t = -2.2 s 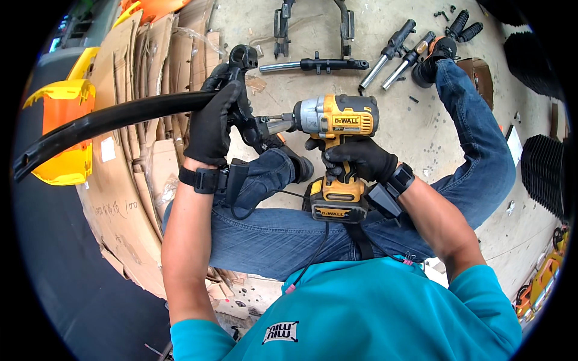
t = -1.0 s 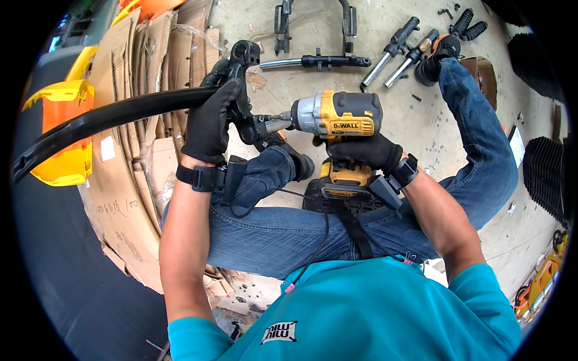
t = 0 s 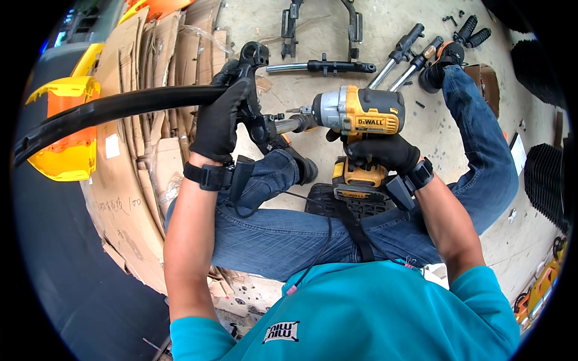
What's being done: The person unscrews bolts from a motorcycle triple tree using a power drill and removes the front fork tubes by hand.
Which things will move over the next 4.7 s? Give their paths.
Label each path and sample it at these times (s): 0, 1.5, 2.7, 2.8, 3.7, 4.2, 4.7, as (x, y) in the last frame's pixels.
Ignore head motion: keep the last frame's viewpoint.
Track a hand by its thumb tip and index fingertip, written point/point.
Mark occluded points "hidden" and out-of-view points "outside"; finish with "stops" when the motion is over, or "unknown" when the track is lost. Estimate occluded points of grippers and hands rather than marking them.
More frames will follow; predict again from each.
yellow DeWalt power drill: (363, 135) (353, 138) (376, 135) (380, 131) (379, 140) (373, 145) (372, 145)
small black bolt: (294, 111) hidden (340, 158) (340, 158) (340, 158) (340, 158) hidden
right hand: (351, 150)/(337, 135) (339, 156)/(330, 140) (364, 153)/(356, 135) (372, 149)/(364, 130) (370, 143)/(367, 129) (362, 145)/(359, 135) (316, 110)/(317, 102)

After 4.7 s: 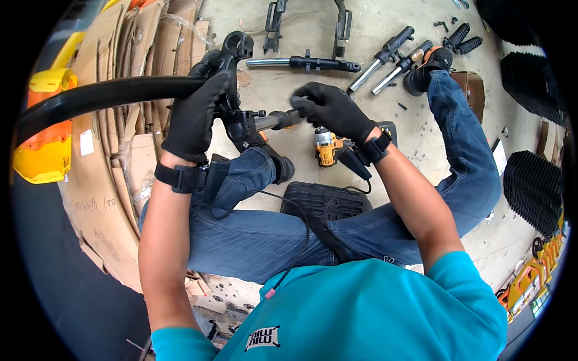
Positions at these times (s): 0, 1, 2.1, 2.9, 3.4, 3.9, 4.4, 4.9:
small black bolt: (259, 114) (328, 76) stops
right hand: (297, 109)/(298, 100) (311, 117)/(319, 114) (314, 109)/(318, 110) (318, 100)/(320, 104) (318, 101)/(317, 100) (318, 111)/(316, 113) (319, 108)/(316, 109) (317, 115)/(317, 119)

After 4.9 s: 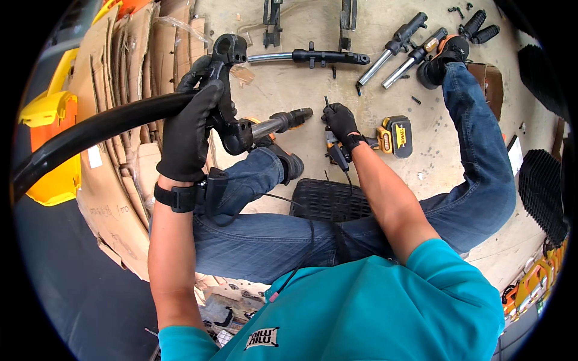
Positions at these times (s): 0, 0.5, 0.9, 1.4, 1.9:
left hand: (216, 87)/(213, 63) (212, 86)/(207, 64) (212, 85)/(209, 63) (205, 86)/(208, 67) (200, 94)/(198, 68)
right hand: (326, 109)/(325, 113) (323, 111)/(325, 112) (323, 102)/(322, 103) (301, 105)/(303, 84) (247, 145)/(247, 136)

